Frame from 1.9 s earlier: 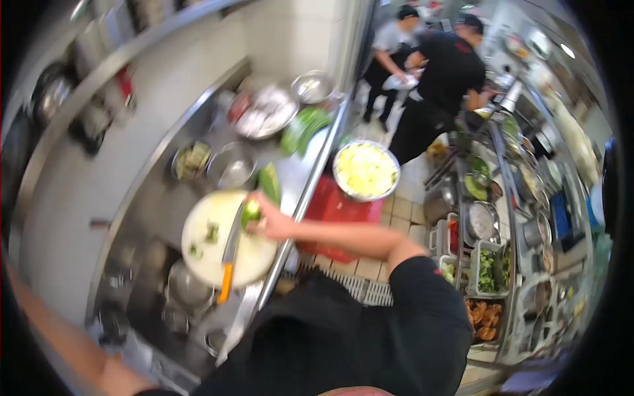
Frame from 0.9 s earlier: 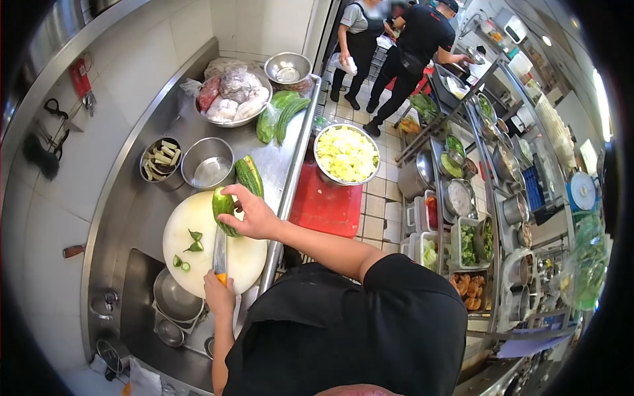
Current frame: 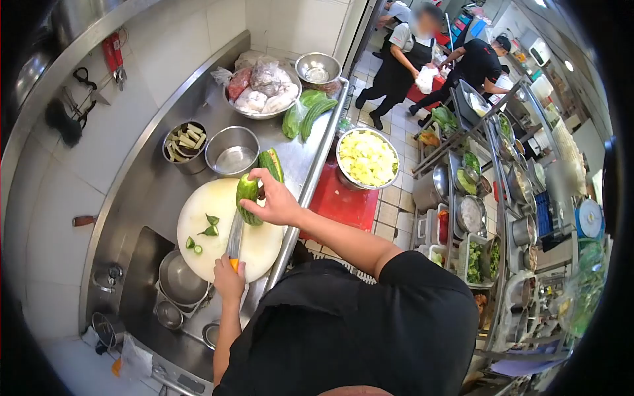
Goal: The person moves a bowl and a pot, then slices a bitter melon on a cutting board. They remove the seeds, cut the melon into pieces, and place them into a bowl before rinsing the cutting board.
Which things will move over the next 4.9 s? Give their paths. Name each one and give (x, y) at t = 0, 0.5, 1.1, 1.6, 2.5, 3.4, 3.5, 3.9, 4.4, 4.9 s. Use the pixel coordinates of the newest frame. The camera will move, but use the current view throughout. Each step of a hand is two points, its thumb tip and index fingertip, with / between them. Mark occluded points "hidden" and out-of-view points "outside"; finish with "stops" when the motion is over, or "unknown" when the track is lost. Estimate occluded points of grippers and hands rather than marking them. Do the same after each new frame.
knife with orange handle: (235, 246) (231, 247) (212, 230) (214, 251) (206, 226) (222, 213) (223, 223) (232, 226) (240, 233) (247, 239)
green bitter melon: (249, 199) (236, 208) (227, 221) (224, 222) (216, 226) (226, 206) (227, 207) (224, 214) (230, 209) (232, 208)
left hand: (244, 265)/(228, 256) (232, 264)/(225, 258) (213, 260)/(205, 257) (218, 296)/(210, 287) (212, 263)/(205, 253) (226, 248)/(221, 237) (228, 256)/(223, 246) (235, 244)/(228, 236) (241, 239)/(237, 237) (247, 248)/(244, 242)
right hand: (245, 203)/(250, 177) (235, 207)/(237, 181) (230, 218)/(227, 206) (226, 221)/(219, 207) (220, 230)/(211, 217) (230, 197)/(227, 183) (230, 198)/(228, 183) (221, 207)/(215, 193) (209, 191)/(214, 187) (210, 187)/(214, 183)

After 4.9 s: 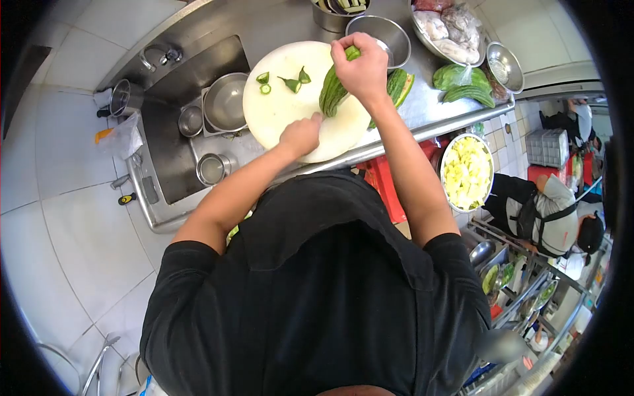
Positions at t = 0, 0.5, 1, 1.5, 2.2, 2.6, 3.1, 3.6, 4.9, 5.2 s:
knife with orange handle: (319, 121) (306, 135) (307, 129) (313, 129) (329, 138) (279, 116) (280, 140) (273, 119) (286, 103) (274, 89)
green bitter melon: (337, 82) (369, 82) (426, 105) (402, 107) stops
dark green bitter melon: (469, 94) (469, 94) (469, 94) (473, 94) (464, 121) (342, 138) (336, 147) (380, 108) (321, 97) (311, 87)
left hand: (311, 129)/(313, 121) (292, 150)/(291, 143) (288, 150)/(281, 146) (303, 149)/(294, 145) (312, 155)/(303, 154) (264, 136)/(259, 134) (261, 156)/(259, 152) (260, 139)/(256, 137) (271, 132)/(267, 124) (264, 117)/(259, 107)
right hand: (336, 44)/(343, 45) (354, 63)/(363, 61) (430, 77)/(437, 91) (457, 90)/(462, 104) (460, 122)/(455, 123) (362, 173)/(367, 153) (359, 169)/(361, 152) (400, 110)/(399, 92) (338, 106)/(343, 94) (323, 85)/(328, 69)

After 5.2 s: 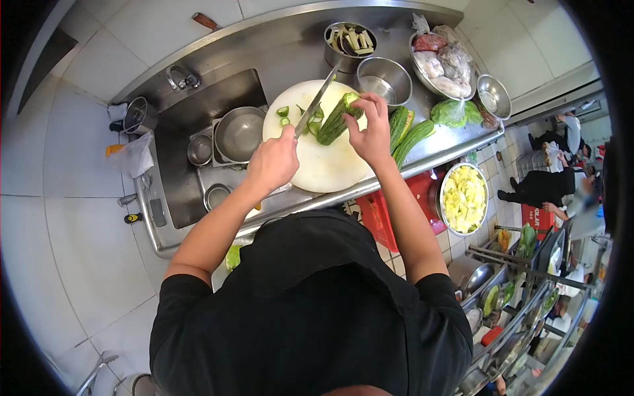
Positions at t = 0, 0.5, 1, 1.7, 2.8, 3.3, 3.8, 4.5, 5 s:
knife with orange handle: (304, 120) (314, 142) (314, 149) (308, 153) (323, 123) (324, 130) (320, 136) (314, 149) (325, 157)
dark green bitter melon: (337, 120) (332, 138) (336, 132) (335, 131) (331, 130) (334, 130) (330, 132) (314, 139) (325, 141)
left hand: (295, 144)/(289, 135) (303, 166)/(300, 161) (300, 178)/(295, 171) (287, 189)/(285, 181) (307, 154)/(307, 143) (310, 157)/(309, 147) (309, 161)/(307, 155) (310, 164)/(310, 160) (317, 168)/(317, 166)
right hand: (348, 119)/(354, 105) (338, 143)/(336, 137) (341, 129)/(349, 112) (348, 127)/(346, 107) (343, 130)/(342, 112) (347, 127)/(347, 111) (344, 132)/(343, 118) (313, 143)/(312, 117) (311, 142)/(316, 127)

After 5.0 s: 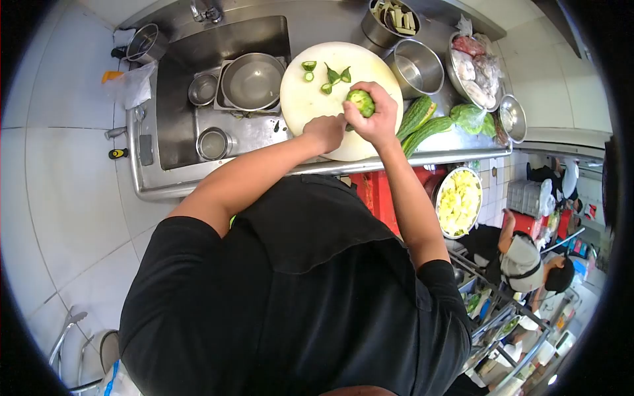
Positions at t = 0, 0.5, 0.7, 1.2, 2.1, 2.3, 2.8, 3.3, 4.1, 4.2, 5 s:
knife with orange handle: (346, 123) (330, 129) (318, 138) (327, 133) (341, 136) (363, 145) (325, 110) (328, 102) (302, 52) (298, 58) (317, 58)
dark green bitter melon: (359, 106) (364, 106) (382, 116) (484, 141) (441, 125) stops
long light green bitter melon: (472, 119) (472, 119) (472, 119) (472, 119) (465, 128) (461, 132) (424, 159) (373, 136) (358, 113) (354, 116) (382, 127)
translucent green plastic bag: (474, 119) (474, 119) (474, 119) (474, 119) (469, 124) (468, 125) (416, 141) (367, 124) (348, 96) (341, 98) (364, 96)
left hand: (335, 132)/(334, 130) (317, 143)/(319, 134) (292, 154)/(293, 145) (299, 148)/(300, 139) (324, 154)/(317, 149) (343, 157)/(335, 152) (311, 125)/(302, 122) (306, 121)/(299, 116) (319, 61)/(313, 53) (314, 62)/(309, 55) (330, 57)/(322, 53)
right hand: (345, 103)/(354, 89) (357, 105)/(375, 93) (380, 106)/(398, 99) (480, 126)/(492, 133) (452, 122)/(457, 130) (457, 122)/(457, 129) (423, 194)/(419, 173) (382, 182)/(392, 156) (372, 141)/(371, 131) (362, 144)/(357, 138) (358, 94)/(364, 78)

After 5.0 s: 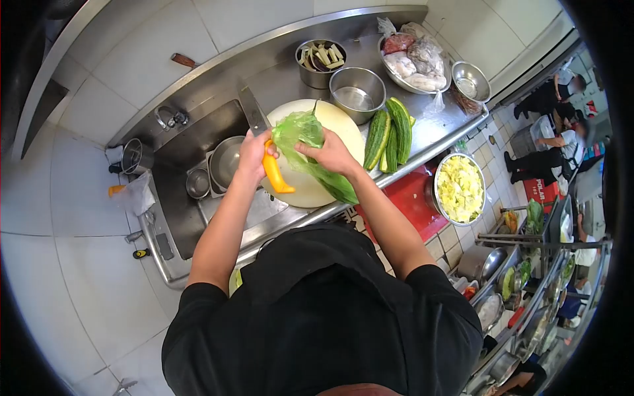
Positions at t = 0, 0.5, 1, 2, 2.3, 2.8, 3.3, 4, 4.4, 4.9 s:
knife with orange handle: (261, 132) (283, 122) (284, 144) (203, 181) (179, 212) (169, 312) (208, 330) (232, 328) (223, 279) (284, 175)
long light green bitter melon: (323, 166) (317, 181) (315, 203) (376, 155) (420, 119) (368, 140) (356, 143) (351, 171) (352, 182) (359, 187)
translucent green plastic bag: (305, 147) (307, 162) (301, 186) (276, 169) (242, 162) (201, 277) (212, 290) (249, 290) stops
left hand: (269, 127)/(264, 126) (297, 144)/(283, 125) (297, 154)/(291, 142) (204, 171)/(205, 172) (182, 203)/(182, 205) (189, 314)/(174, 310) (218, 331)/(210, 329) (237, 329)/(232, 328) (229, 290)/(228, 288) (285, 212)/(280, 206)
right hand: (297, 148)/(299, 131) (297, 138)/(302, 140) (281, 196)/(284, 173) (434, 120)/(423, 125) (492, 126)/(482, 125) (412, 100)/(404, 107) (370, 118)/(369, 112) (364, 160)/(370, 148) (378, 176)/(382, 164) (383, 191)/(390, 178)

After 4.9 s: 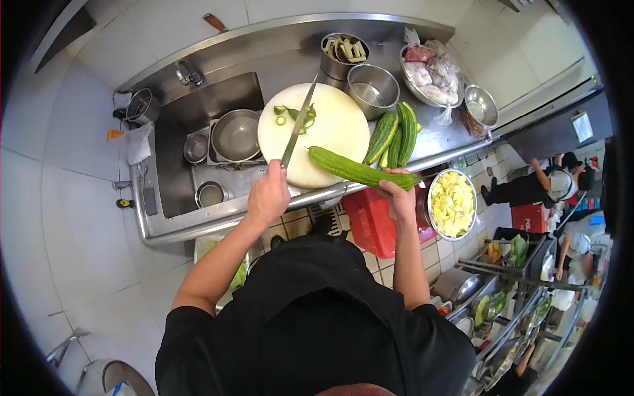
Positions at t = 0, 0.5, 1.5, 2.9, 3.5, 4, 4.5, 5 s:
knife with orange handle: (291, 145) (305, 162) (285, 114) (309, 147) (332, 103) (331, 112) (339, 110) (343, 109)
long light green bitter melon: (361, 173) (372, 166) (359, 162) (373, 158) (347, 115) (345, 111) stops
left hand: (284, 182)/(281, 175) (291, 185)/(288, 179) (280, 130)/(276, 128) (292, 165)/(291, 159) (315, 125)/(308, 119) (311, 138)/(305, 131) (317, 138)/(312, 129) (326, 132)/(326, 123)
right hand: (383, 181)/(392, 170) (400, 183)/(400, 172) (346, 138)/(358, 120) (364, 143)/(376, 109) (348, 115)/(352, 101) (349, 112)/(351, 101) (357, 105)/(360, 96) (356, 104)/(357, 94)

